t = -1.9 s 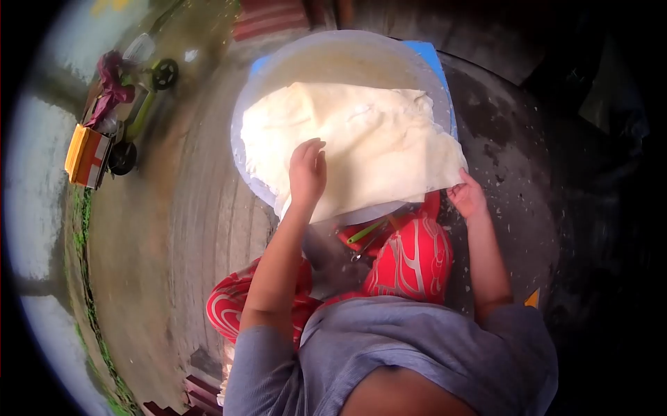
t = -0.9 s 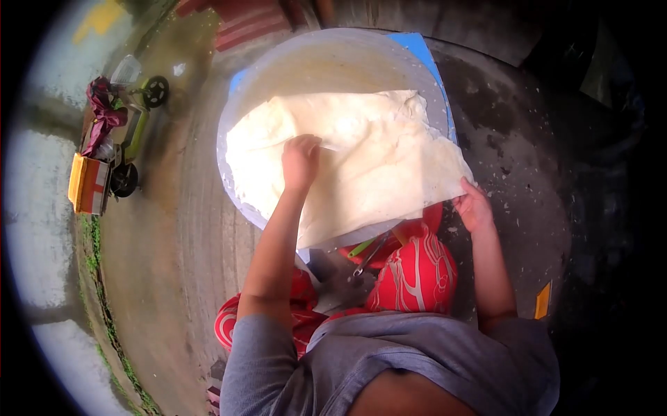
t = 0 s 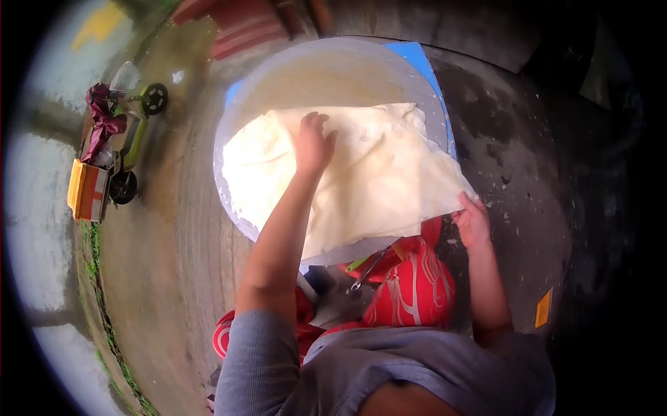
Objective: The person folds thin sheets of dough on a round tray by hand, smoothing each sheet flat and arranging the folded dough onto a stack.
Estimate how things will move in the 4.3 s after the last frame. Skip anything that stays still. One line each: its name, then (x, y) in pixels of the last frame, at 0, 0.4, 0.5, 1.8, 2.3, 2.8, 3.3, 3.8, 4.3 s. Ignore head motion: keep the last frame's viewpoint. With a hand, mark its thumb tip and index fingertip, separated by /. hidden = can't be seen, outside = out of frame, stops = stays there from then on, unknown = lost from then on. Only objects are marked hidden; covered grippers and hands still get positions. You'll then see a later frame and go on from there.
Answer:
thin dough sheet: (370, 182) (361, 183) (358, 184) (348, 189) (345, 202) (323, 199) (319, 207) (316, 209) (333, 199)
left hand: (335, 134)/(327, 119) (311, 228)/(290, 207) (300, 237)/(286, 221) (262, 228)/(263, 230) (403, 254)/(390, 221) (332, 266)/(323, 247) (290, 268)/(280, 263) (273, 265)/(288, 258) (355, 226)/(345, 212)
right hand: (462, 193)/(463, 186) (460, 195)/(459, 188) (459, 195)/(458, 187) (463, 190)/(462, 182) (424, 182)/(425, 169) (336, 211)/(329, 195) (344, 222)/(330, 201) (343, 223)/(330, 204) (354, 184)/(349, 190)

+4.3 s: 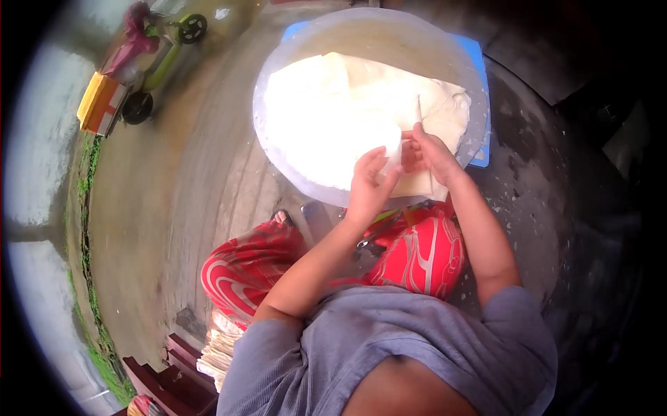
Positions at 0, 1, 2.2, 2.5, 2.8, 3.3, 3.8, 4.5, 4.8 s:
thin dough sheet: (377, 144) (368, 141) (230, 379) (230, 382) (223, 395) (219, 379) stops
small torn scrap of dough: hidden hidden hidden hidden (213, 400) (210, 383) outside outside outside
left hand: (397, 170)/(390, 156) (338, 164)/(325, 153) (233, 403)/(230, 396) (238, 409)/(226, 403) (218, 402)/(217, 401) (214, 388)/(215, 388) outside/(176, 415) outside outside
right hand: (407, 132)/(397, 139) (386, 145)/(391, 126) (223, 386)/(215, 373) (221, 383)/(214, 373) (229, 412)/(221, 406) (250, 405)/(241, 404) (251, 407)/(233, 406) (218, 363)/(209, 362) (231, 304)/(224, 300)

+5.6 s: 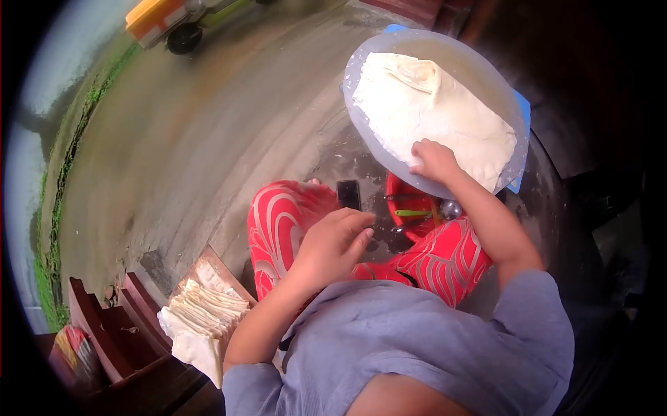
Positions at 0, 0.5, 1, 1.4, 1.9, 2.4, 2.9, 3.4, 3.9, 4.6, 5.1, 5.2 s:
thin dough sheet: (432, 116) (432, 116) (424, 105) (423, 105) (427, 108) (426, 97) (426, 97) (427, 97) (428, 99) (424, 100) (422, 102) (422, 105)
pile of round dough sheets: (432, 120) (432, 120) (424, 108) (423, 102) (426, 100) (422, 74) stops
left hand: (368, 231)/(369, 216) (404, 185)/(401, 170) (419, 181)/(414, 168) (419, 182)/(416, 168) (416, 197)/(413, 180) (411, 189)/(409, 175) (403, 189)/(399, 175) (396, 163)/(393, 130) (395, 158)/(385, 129) (390, 163)/(386, 133) (399, 175)/(411, 146) (399, 172)/(412, 145)
right hand: (414, 165)/(418, 156) (440, 122)/(448, 117) (434, 66)/(435, 68) (422, 46)/(418, 42) (421, 81)/(437, 92) (392, 87)/(401, 87) (393, 137)/(397, 138) (401, 126)/(402, 131) (398, 128)/(399, 131) (442, 97)/(439, 101) (451, 95)/(454, 101) (454, 97)/(458, 102)

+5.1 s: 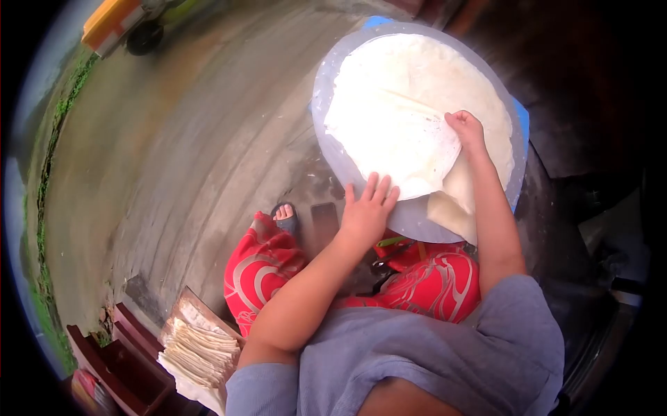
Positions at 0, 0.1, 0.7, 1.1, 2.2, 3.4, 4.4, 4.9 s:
thin dough sheet: (409, 120) (408, 120) (404, 111) (416, 132) (446, 120) (560, 329) (461, 198) (426, 167)
left hand: (380, 221)/(395, 187) (380, 219)/(396, 187) (388, 218)/(407, 198) (390, 228)/(404, 203) (391, 230)/(406, 203) (534, 368)/(544, 338) (368, 229)/(366, 225) (346, 234)/(321, 224)
right hand: (446, 115)/(449, 121) (448, 113)/(452, 118) (416, 76)/(422, 80) (466, 125)/(472, 108) (547, 90)/(542, 94) unknown

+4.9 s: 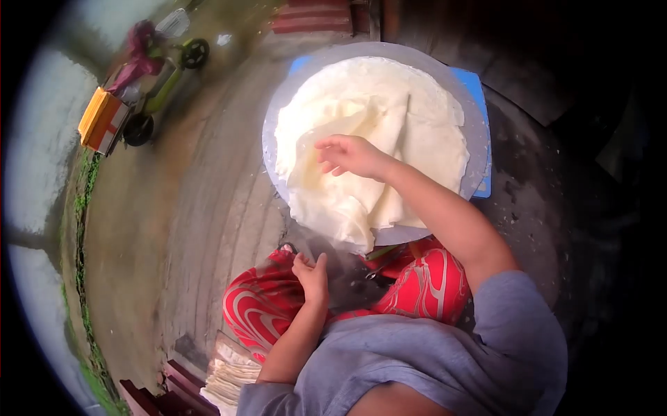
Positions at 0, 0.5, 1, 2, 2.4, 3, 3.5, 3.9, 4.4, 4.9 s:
thin dough sheet: (346, 179) (345, 172) (366, 166) (388, 155) (396, 163) (390, 159) (378, 156) (376, 156) (376, 154) (369, 158)
left hand: (321, 255)/(300, 251) (356, 251)/(343, 234) (248, 247)/(257, 231) (296, 193)/(299, 193) (292, 206)/(291, 205) (445, 213)/(440, 186) (409, 207)/(404, 181) unknown
right hand: (322, 151)/(318, 148) (396, 104)/(398, 111) (488, 63)/(473, 67) (494, 167)/(490, 166) (491, 170)/(489, 172) (428, 156)/(433, 154) (428, 156)/(418, 153) (396, 135)/(393, 133) (422, 111)/(426, 103) (403, 145)/(410, 122)

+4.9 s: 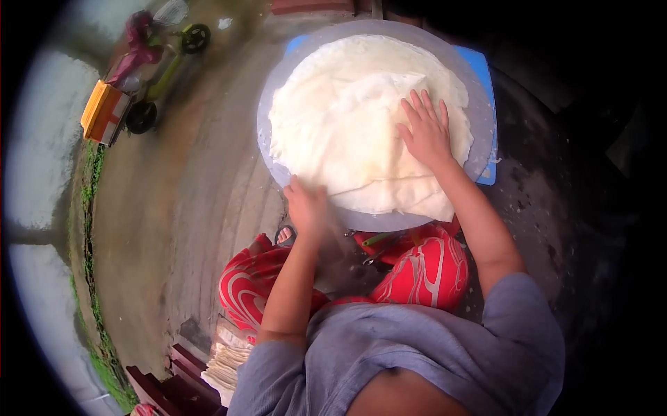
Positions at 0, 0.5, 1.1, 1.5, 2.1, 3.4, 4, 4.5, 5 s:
thin dough sheet: (365, 140) (385, 125) (388, 125) (360, 132) (200, 397) (230, 404) (220, 395) stops
left hand: (319, 187)/(296, 177) (351, 128)/(344, 122) (398, 179)/(387, 150) (325, 188)/(333, 180) (196, 405)/(188, 384) (220, 400)/(210, 401) (206, 391)/(197, 385) (205, 339)/(199, 328) (319, 236)/(305, 206)
right hand: (401, 126)/(409, 103) (422, 123)/(414, 123) (419, 145)/(438, 127) (371, 119)/(375, 98) (178, 393)/(169, 372) (252, 409)/(236, 408) (201, 378)/(193, 375) (343, 200)/(343, 193) (315, 183)/(316, 181)

